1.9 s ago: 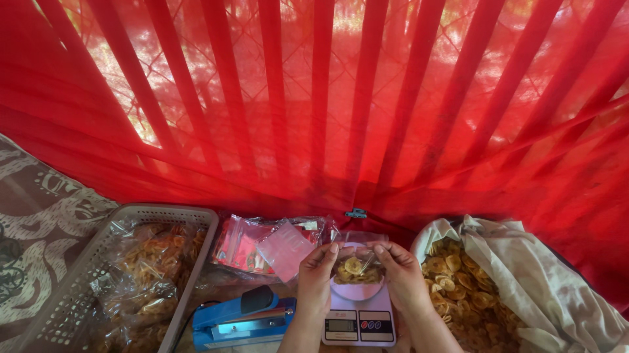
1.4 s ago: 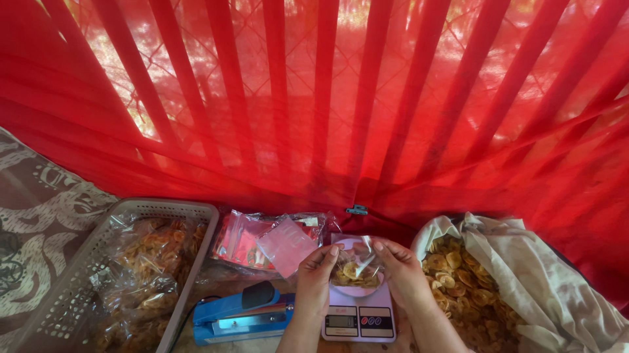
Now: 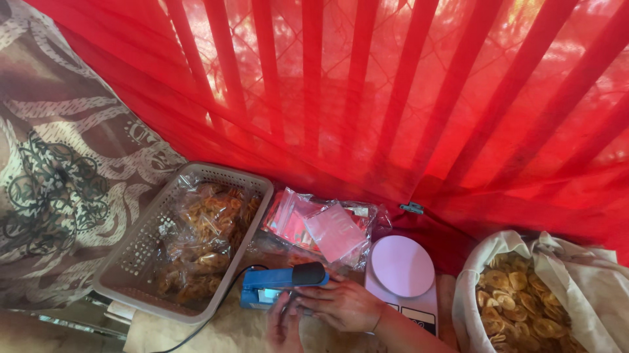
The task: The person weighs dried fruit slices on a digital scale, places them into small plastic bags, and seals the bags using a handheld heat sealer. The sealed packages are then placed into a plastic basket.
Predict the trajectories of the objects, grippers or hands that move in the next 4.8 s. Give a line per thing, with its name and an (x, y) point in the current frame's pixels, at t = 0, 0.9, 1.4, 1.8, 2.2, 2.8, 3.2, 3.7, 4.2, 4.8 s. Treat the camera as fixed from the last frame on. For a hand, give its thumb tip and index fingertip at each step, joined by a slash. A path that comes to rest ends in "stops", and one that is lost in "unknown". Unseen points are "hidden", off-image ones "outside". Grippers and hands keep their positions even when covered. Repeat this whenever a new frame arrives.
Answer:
left hand: (294, 310)/(283, 297) (292, 305)/(275, 290) (301, 306)/(276, 293) (301, 309)/(274, 295) (302, 311)/(271, 297) (303, 310)/(269, 299) (304, 310)/(269, 299) (297, 310)/(282, 300) stops
right hand: (319, 315)/(300, 301) (294, 301)/(276, 278) (310, 309)/(293, 290) (313, 308)/(296, 285) (318, 281)/(304, 259) (319, 301)/(306, 282) (323, 303)/(309, 283) (321, 300)/(312, 283) (321, 300)/(313, 284) (321, 298)/(308, 279)

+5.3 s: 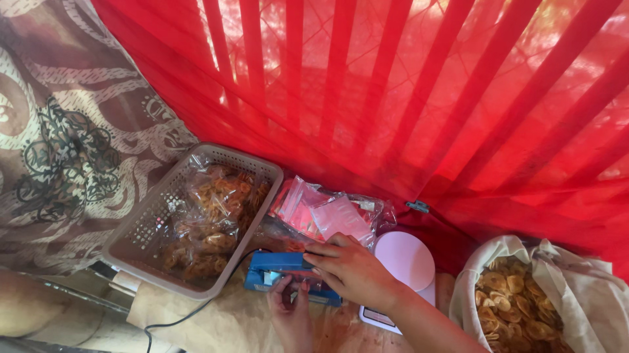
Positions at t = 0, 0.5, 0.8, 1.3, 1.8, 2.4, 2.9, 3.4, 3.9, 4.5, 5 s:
small clear bag filled with dried fruit slices: (294, 288) (291, 292) (289, 291) (296, 287) (298, 287) (317, 289) (415, 288) (416, 298) (390, 278) (243, 185) hidden
left hand: (304, 286)/(289, 277) (304, 287)/(287, 280) (291, 291)/(282, 286) (306, 287)/(311, 288) (306, 287)/(312, 291) (324, 273)/(329, 275) (391, 263)/(382, 248) (399, 283)/(403, 276) (372, 259)/(382, 255) (291, 197)/(279, 174) (383, 289)/(386, 277)
right hand: (320, 273)/(306, 259) (329, 286)/(317, 267) (325, 285)/(319, 268) (328, 283)/(322, 270) (329, 283)/(323, 270) (337, 276)/(333, 233) (413, 289)/(404, 276) (411, 292)/(400, 280) (417, 294)/(399, 276) (388, 274)/(382, 262) (360, 253)/(358, 241)

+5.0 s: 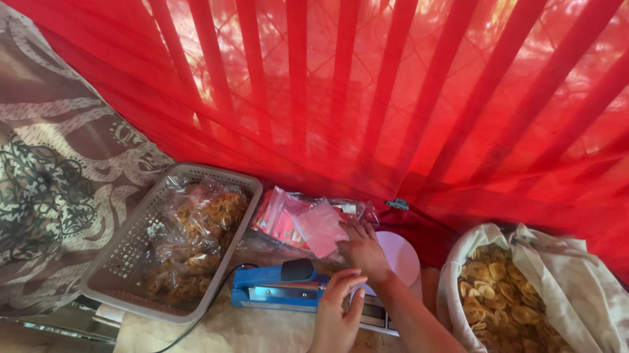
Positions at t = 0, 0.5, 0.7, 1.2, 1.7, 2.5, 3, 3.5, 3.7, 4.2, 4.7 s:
small clear plastic bag: (336, 233) (357, 244) (391, 242) (398, 265) (398, 285) (414, 293) (413, 292) (412, 290) (417, 291) (429, 296) (427, 298)
left hand: (362, 291)/(365, 278) (354, 271)/(349, 236) (378, 263)/(359, 229) (389, 265)/(389, 267) (390, 277)/(386, 274) (408, 290)/(417, 275) (405, 286)/(411, 271) (404, 284)/(410, 269) (410, 287)/(416, 272) (419, 294)/(428, 278) (419, 297)/(428, 284)
right hand: (342, 256)/(338, 244) (361, 252)/(362, 245) (416, 245)/(411, 243) (428, 273)/(442, 261) (416, 294)/(406, 280) outside outside outside/(536, 341) (502, 330)/(512, 302) (511, 336)/(507, 319) (502, 325)/(492, 305)

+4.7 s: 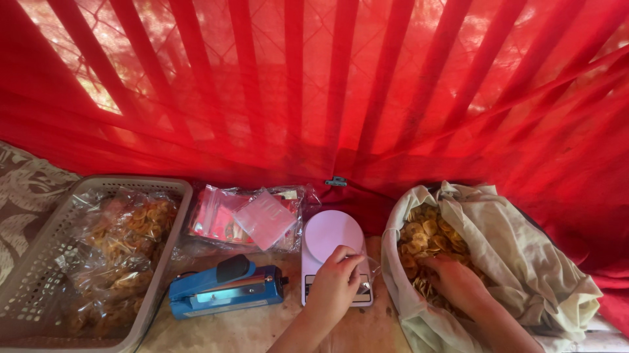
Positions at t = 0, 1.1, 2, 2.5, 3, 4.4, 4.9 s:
small clear plastic bag: (363, 272) (360, 271) (367, 273) (357, 263) (344, 247) (360, 260) (370, 258)
dried fruit slice: hidden (436, 257) (376, 258) hidden hidden hidden hidden
left hand: (356, 272)/(362, 258) (352, 272)/(357, 257) (365, 267)/(371, 253) (352, 257)/(358, 237) (340, 245)/(347, 230) (360, 258)/(367, 236) (367, 265)/(374, 244)
right hand: (430, 278)/(421, 262) (440, 266)/(434, 253) (385, 257)/(377, 258) (379, 256)/(367, 244) (445, 294)/(449, 287) (456, 269)/(451, 258) (407, 267)/(406, 260)

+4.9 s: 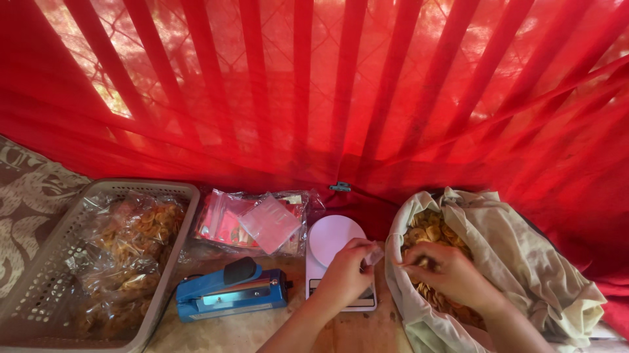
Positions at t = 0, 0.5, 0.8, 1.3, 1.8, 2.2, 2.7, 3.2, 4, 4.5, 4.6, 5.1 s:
small clear plastic bag: (371, 262) (374, 266) (369, 260) (376, 266) (365, 257) (372, 265) (387, 268) (379, 262) (379, 267) stops
dried fruit slice: (401, 265) (378, 263) hidden hidden hidden hidden hidden hidden hidden hidden hidden hidden
dried fruit slice: hidden hidden (411, 239) (386, 246) hidden hidden hidden hidden hidden hidden hidden hidden
left hand: (369, 268)/(375, 247) (373, 272)/(376, 246) (367, 263)/(367, 240) (374, 267)/(374, 245) (361, 259)/(361, 237) (370, 267)/(370, 245) (383, 272)/(386, 249) (378, 266)/(378, 241) (377, 272)/(378, 247) stops
right hand: (408, 271)/(408, 264) (393, 260)/(387, 249) (417, 261)/(408, 245) (395, 250)/(388, 245) (456, 287)/(452, 280) (456, 293)/(454, 286) (401, 260)/(407, 252) (445, 310)/(453, 304) (408, 255)/(399, 242) (455, 283)/(452, 279) (452, 279)/(449, 273) (420, 259)/(416, 252)

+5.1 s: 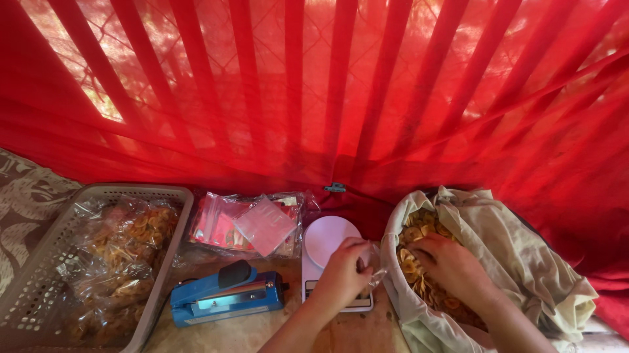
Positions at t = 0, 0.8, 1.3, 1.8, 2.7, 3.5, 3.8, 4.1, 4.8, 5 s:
small clear plastic bag: (372, 265) (369, 261) (370, 259) (363, 255) (361, 259) (364, 260) (363, 263) (373, 269) (367, 266) (366, 263)
left hand: (371, 269)/(371, 245) (368, 265)/(367, 241) (368, 266)/(368, 243) (360, 259)/(359, 236) (356, 264)/(357, 241) (362, 266)/(361, 243) (363, 269)/(362, 245) (373, 275)/(373, 251) (366, 269)/(366, 245) (366, 269)/(366, 245)
right hand: (415, 255)/(410, 249) (431, 280)/(434, 269) (413, 254)/(415, 247) (443, 263)/(441, 252) (450, 270)/(442, 259) (443, 263)/(441, 255) (439, 286)/(442, 280) (416, 266)/(412, 254) (432, 280)/(434, 267) (443, 273)/(442, 261)

